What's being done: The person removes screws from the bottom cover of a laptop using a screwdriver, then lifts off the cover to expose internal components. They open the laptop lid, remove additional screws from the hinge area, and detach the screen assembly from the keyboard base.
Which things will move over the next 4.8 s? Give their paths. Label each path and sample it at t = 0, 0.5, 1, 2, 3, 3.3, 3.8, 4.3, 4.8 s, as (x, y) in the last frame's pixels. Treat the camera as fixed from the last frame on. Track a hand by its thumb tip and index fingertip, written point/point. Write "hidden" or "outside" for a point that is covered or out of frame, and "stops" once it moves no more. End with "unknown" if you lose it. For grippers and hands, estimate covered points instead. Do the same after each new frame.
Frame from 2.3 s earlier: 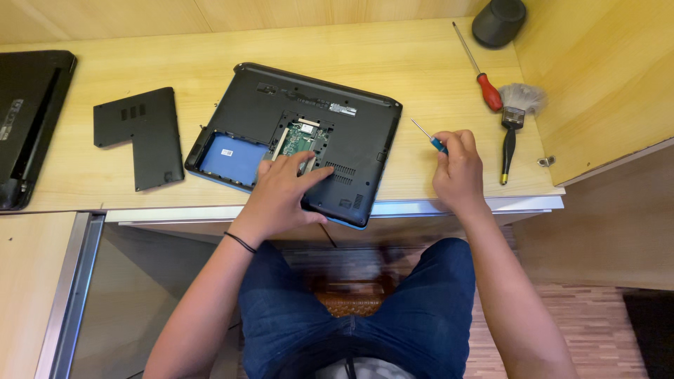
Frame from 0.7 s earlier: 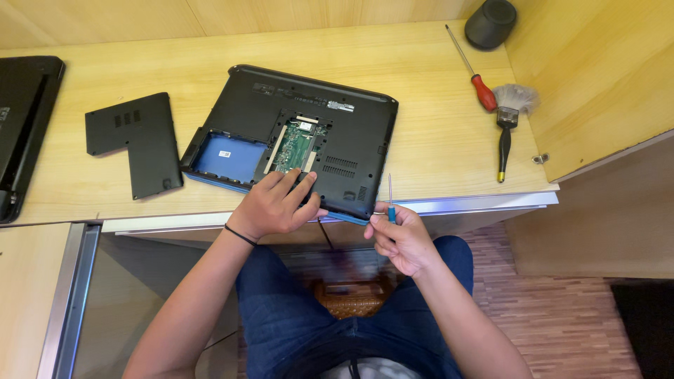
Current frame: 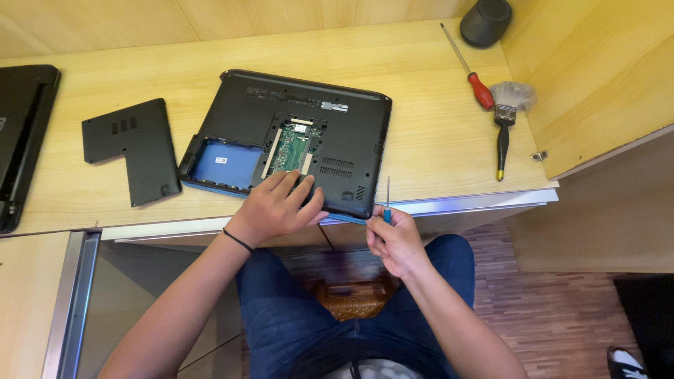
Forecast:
blue laptop with black underside: (292, 143) (308, 148) (319, 140) (311, 134) (271, 142) (266, 136) (306, 110) (323, 109) (337, 108)
small blue-handled screwdriver: (386, 208) (388, 238) (388, 236) (407, 217) (333, 228) (328, 227) (469, 91) (435, 105) (453, 124)
left hand: (326, 208)/(321, 193) (361, 239)/(358, 212) (357, 232)/(366, 216) (348, 228)/(353, 209) (299, 236)/(305, 232) (282, 201)/(295, 205) (242, 211)/(251, 204) (269, 184)/(289, 152) (380, 184)/(367, 148)
right hand: (366, 220)/(362, 216) (362, 244)/(360, 238) (365, 240)/(365, 237) (387, 211)/(391, 194) (328, 220)/(314, 191) (328, 201)/(310, 189) (446, 75)/(459, 45) (419, 85)/(432, 52) (419, 117)/(437, 51)

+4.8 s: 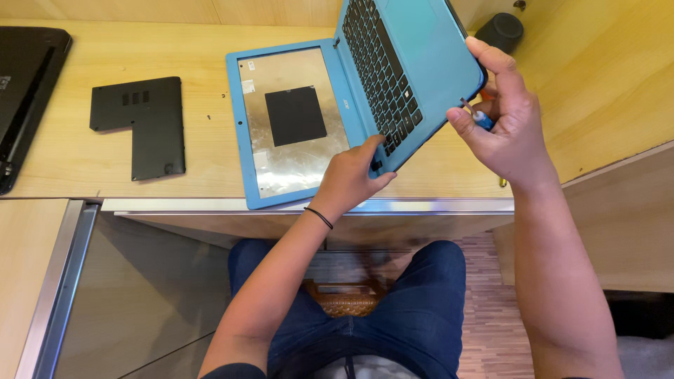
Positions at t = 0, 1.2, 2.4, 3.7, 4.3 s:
blue laptop with black underside: (363, 97) (362, 79) (384, 111) (354, 78) (345, 76)
small blue-handled screwdriver: (479, 117) (478, 94) (423, 174) (410, 166) (406, 148)
left hand: (393, 177)/(383, 141) (432, 108)/(453, 56) (429, 91)/(424, 66) (439, 40)/(422, 60) (425, 14)/(404, 41)
right hand: (447, 109)/(472, 47) (448, 102)/(460, 63) (429, 183)/(421, 163) (426, 185)/(407, 162) (423, 171)/(405, 142)

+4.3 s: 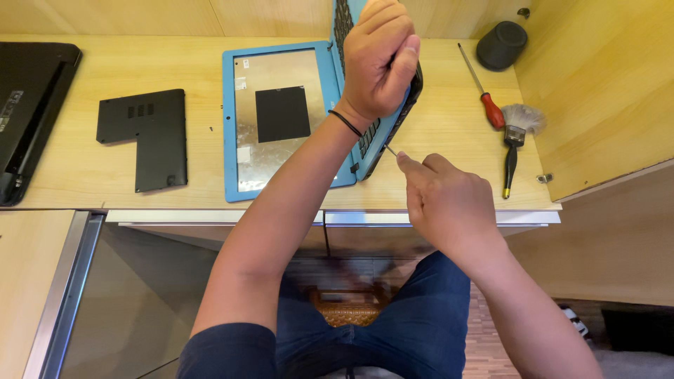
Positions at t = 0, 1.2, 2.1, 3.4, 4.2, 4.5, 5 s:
blue laptop with black underside: (335, 95) (334, 87) (336, 86) (329, 100) (323, 98) (313, 65) (338, 96)
small blue-handled screwdriver: (402, 161) (403, 156) (403, 161) (390, 154) (429, 102) (417, 87) (482, 141)
left hand: (412, 35)/(394, 60) (411, 26)/(398, 47) (410, 23)/(395, 48) (402, 75)/(392, 62) (395, 75)/(385, 70) (389, 70)/(388, 60) (331, 189)/(338, 151)
right hand: (419, 185)/(401, 155) (416, 181)/(402, 152) (414, 174)/(398, 157) (406, 182)/(390, 152) (397, 101)/(413, 57) (388, 81)/(384, 49) (456, 129)/(468, 102)

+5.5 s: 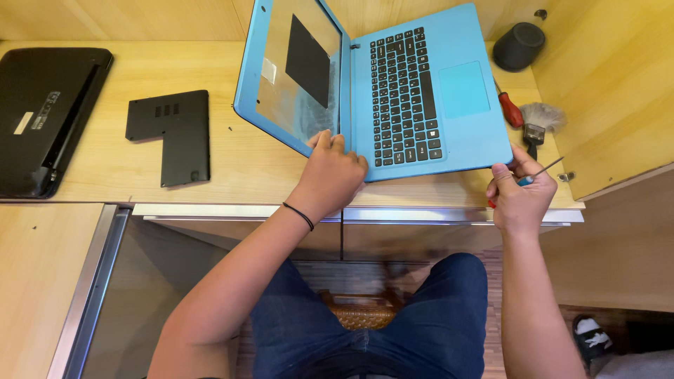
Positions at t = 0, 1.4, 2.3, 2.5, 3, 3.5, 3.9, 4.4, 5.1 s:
blue laptop with black underside: (374, 97) (396, 109) stops
small blue-handled screwdriver: (531, 177) (393, 202) (383, 199) (391, 199) (408, 200) (404, 201) (406, 204) (391, 199) (392, 199)
left hand: (363, 177)/(346, 174) (357, 153)/(359, 148) (359, 163)/(358, 172) (357, 162)/(356, 171) (359, 163)/(357, 172) (361, 165)/(360, 175) (365, 169)/(360, 179) (362, 165)/(357, 178) (370, 170)/(370, 177)
right hand: (494, 163)/(509, 142) (398, 224)/(389, 201) (391, 223)/(380, 200) (403, 228)/(390, 203) (422, 226)/(407, 204) (406, 221)/(403, 203) (410, 214)/(401, 194) (391, 221)/(391, 198) (392, 221)/(392, 198)

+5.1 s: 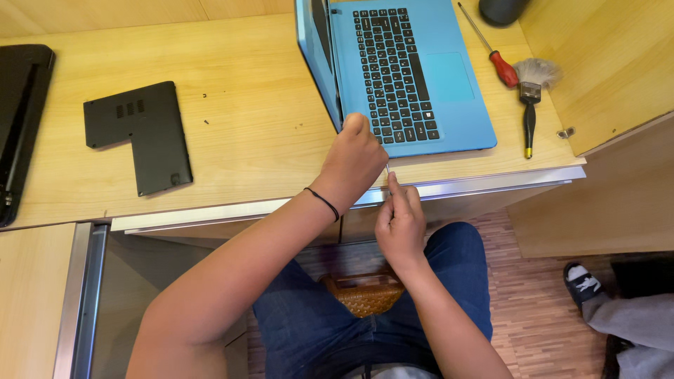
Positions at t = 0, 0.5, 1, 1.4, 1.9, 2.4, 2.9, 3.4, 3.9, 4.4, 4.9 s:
small blue-handled screwdriver: (391, 177) (404, 173) (403, 175) (404, 177) (395, 176) (393, 174) (399, 166) (396, 175) (411, 176) (413, 176) (387, 173)
left hand: (365, 149)/(365, 157) (367, 147)/(367, 161) (363, 138)/(360, 146) (362, 145)/(363, 154) (355, 145)/(358, 157) (361, 149)/(363, 157) (356, 148)/(356, 161) (367, 148)/(369, 163) (371, 150)/(373, 161) (383, 183)/(381, 187) (349, 138)/(341, 133)
right hand: (393, 200)/(390, 176) (408, 185)/(395, 176) (411, 183)/(398, 173) (412, 190)/(396, 177) (405, 201)/(392, 175) (401, 196)/(389, 174) (415, 183)/(396, 172) (407, 200)/(393, 174) (419, 201)/(409, 174) (419, 201)/(412, 175) (394, 198)/(385, 172)

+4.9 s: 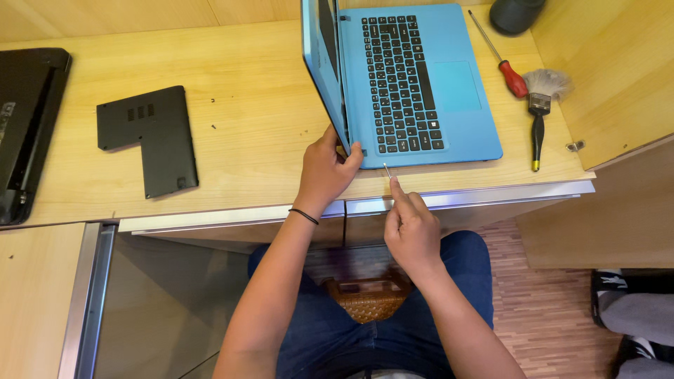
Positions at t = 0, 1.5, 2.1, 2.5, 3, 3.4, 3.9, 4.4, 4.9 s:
blue laptop with black underside: (392, 86) (386, 86) (385, 86) (390, 86) (393, 89) (387, 87) (384, 89) (350, 102) (313, 88)
small blue-handled screwdriver: (393, 181) (418, 183) (414, 182) (425, 170) (418, 194) (452, 166) (459, 170) (449, 205) (449, 99)
left hand: (356, 146)/(348, 140) (358, 150)/(342, 119) (358, 152)/(343, 121) (359, 154)/(344, 121) (359, 148)/(355, 140) (353, 150)/(350, 156) (347, 161)/(330, 122) (293, 155)/(290, 157) (240, 129)/(236, 134)
right hand: (399, 207)/(391, 181) (425, 206)/(416, 183) (417, 207)/(413, 182) (439, 186)/(422, 176) (428, 213)/(415, 189) (442, 170)/(445, 154) (440, 174)/(454, 145) (434, 196)/(432, 183) (442, 100)/(447, 89)

